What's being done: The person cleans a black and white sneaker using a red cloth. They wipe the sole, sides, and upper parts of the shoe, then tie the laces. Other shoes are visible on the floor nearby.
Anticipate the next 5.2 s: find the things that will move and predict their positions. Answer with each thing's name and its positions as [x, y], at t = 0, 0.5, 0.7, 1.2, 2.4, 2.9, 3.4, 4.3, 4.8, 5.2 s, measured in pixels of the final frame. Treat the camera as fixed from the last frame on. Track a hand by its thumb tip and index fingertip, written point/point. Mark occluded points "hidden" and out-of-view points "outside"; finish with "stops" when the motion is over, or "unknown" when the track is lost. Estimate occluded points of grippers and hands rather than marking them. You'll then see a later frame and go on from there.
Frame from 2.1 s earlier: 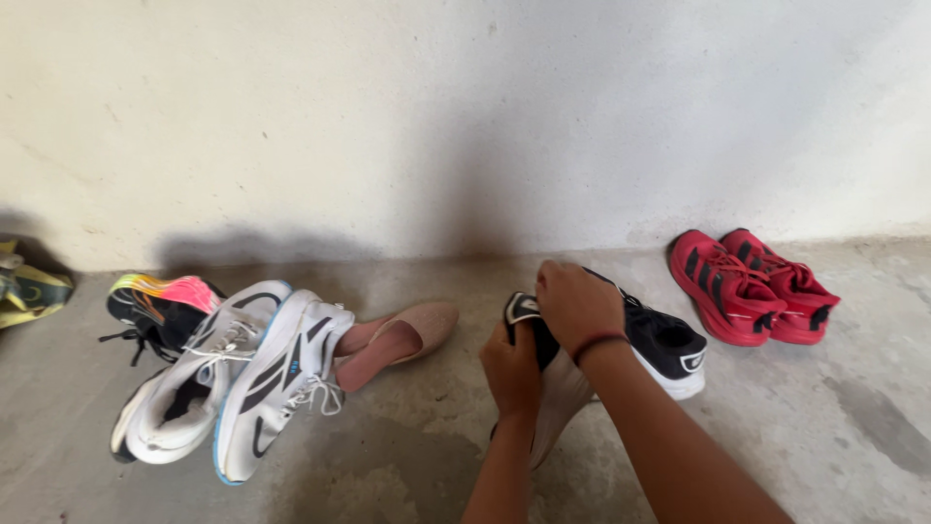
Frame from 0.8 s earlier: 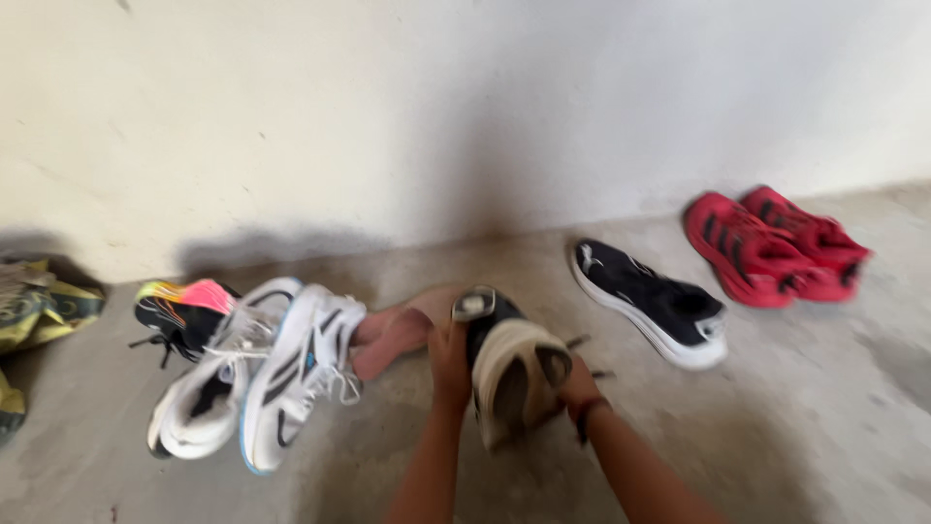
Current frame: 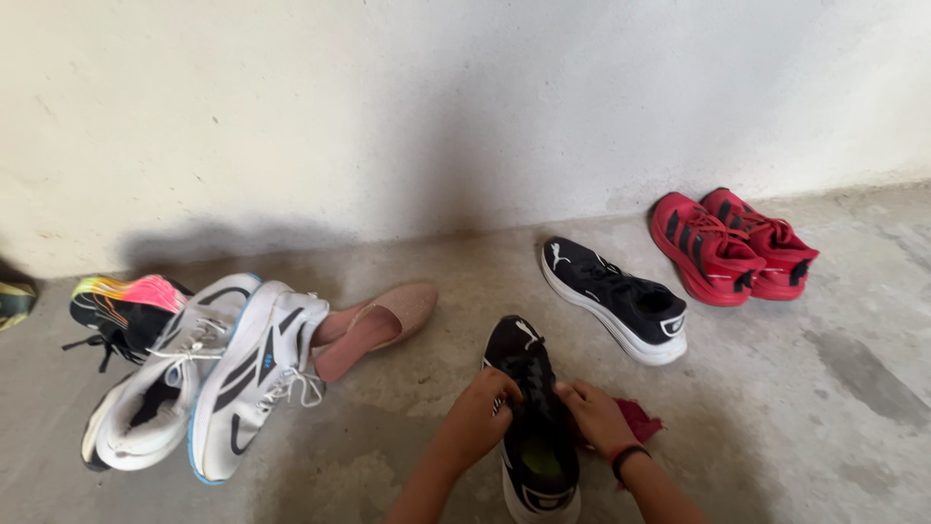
black and white sneaker: [531, 415] [527, 415] [525, 417] [528, 415] [522, 423] [526, 427] [527, 422] [523, 425] [523, 421] [526, 396]
left hand: [503, 412]/[509, 406] [503, 384]/[512, 395] [493, 368]/[507, 380] [542, 321]/[561, 330] [539, 367]/[546, 380] [534, 351]/[538, 358] [457, 364]/[445, 369] [522, 419]/[524, 415] [517, 408]/[518, 389] [528, 385]/[523, 374]
right hand: [558, 384]/[564, 406] [559, 388]/[557, 374] [559, 389]/[556, 377] [527, 405]/[520, 385] [557, 398]/[540, 380] [570, 377]/[562, 365] [642, 378]/[633, 368] [542, 434]/[545, 409] [543, 418]/[546, 375] [543, 393]/[543, 374]

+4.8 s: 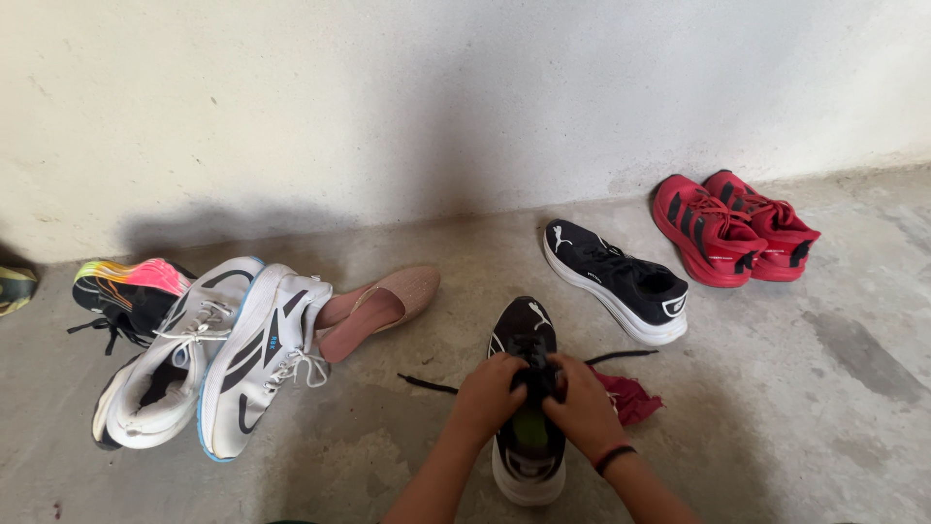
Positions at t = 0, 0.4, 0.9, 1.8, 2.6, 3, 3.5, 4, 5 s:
black and white sneaker: [528, 396] [530, 371] [535, 367] [534, 363] [533, 371] [532, 372] [535, 368] [522, 344] [521, 340]
left hand: [522, 383]/[522, 364] [533, 360]/[527, 350] [530, 353]/[529, 341] [531, 361]/[534, 351] [512, 358]/[524, 349] [506, 353]/[514, 351] [523, 344]/[515, 345] [507, 330]/[507, 327] [513, 331]/[513, 321]
right hand: [548, 393]/[551, 350] [548, 368]/[548, 349] [559, 354]/[554, 342] [553, 372]/[551, 350] [553, 360]/[548, 349] [554, 360]/[552, 360] [555, 341]/[555, 340] [545, 327]/[543, 326] [535, 330]/[531, 332]

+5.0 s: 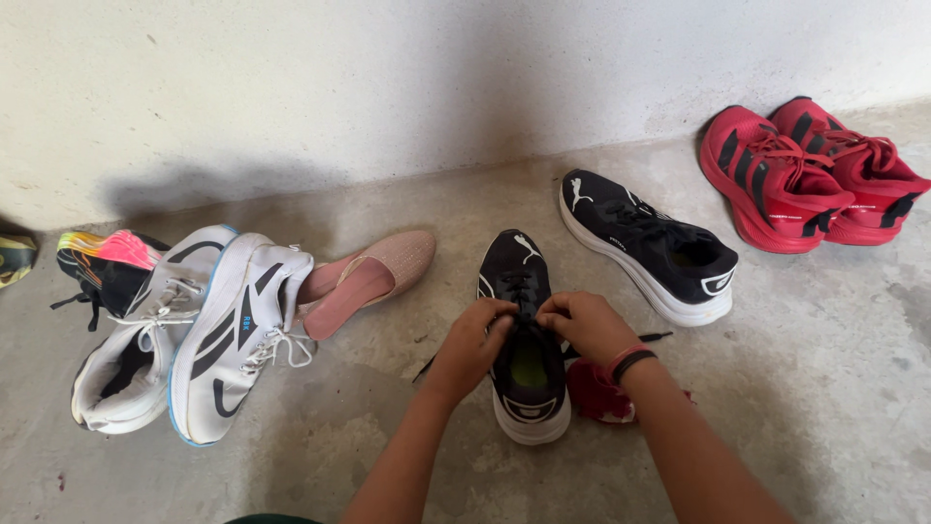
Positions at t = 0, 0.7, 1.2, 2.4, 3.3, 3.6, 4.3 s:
left hand: [511, 325]/[514, 312] [493, 324]/[500, 319] [508, 323]/[500, 332] [519, 288]/[518, 306] [528, 281]/[538, 286] [535, 287]/[532, 284] [517, 295]/[508, 295]
right hand: [542, 320]/[538, 321] [545, 324]/[545, 321] [556, 329]/[553, 331] [532, 298]/[524, 313] [524, 309]/[515, 307] [534, 293]/[529, 310] [536, 295]/[527, 310]

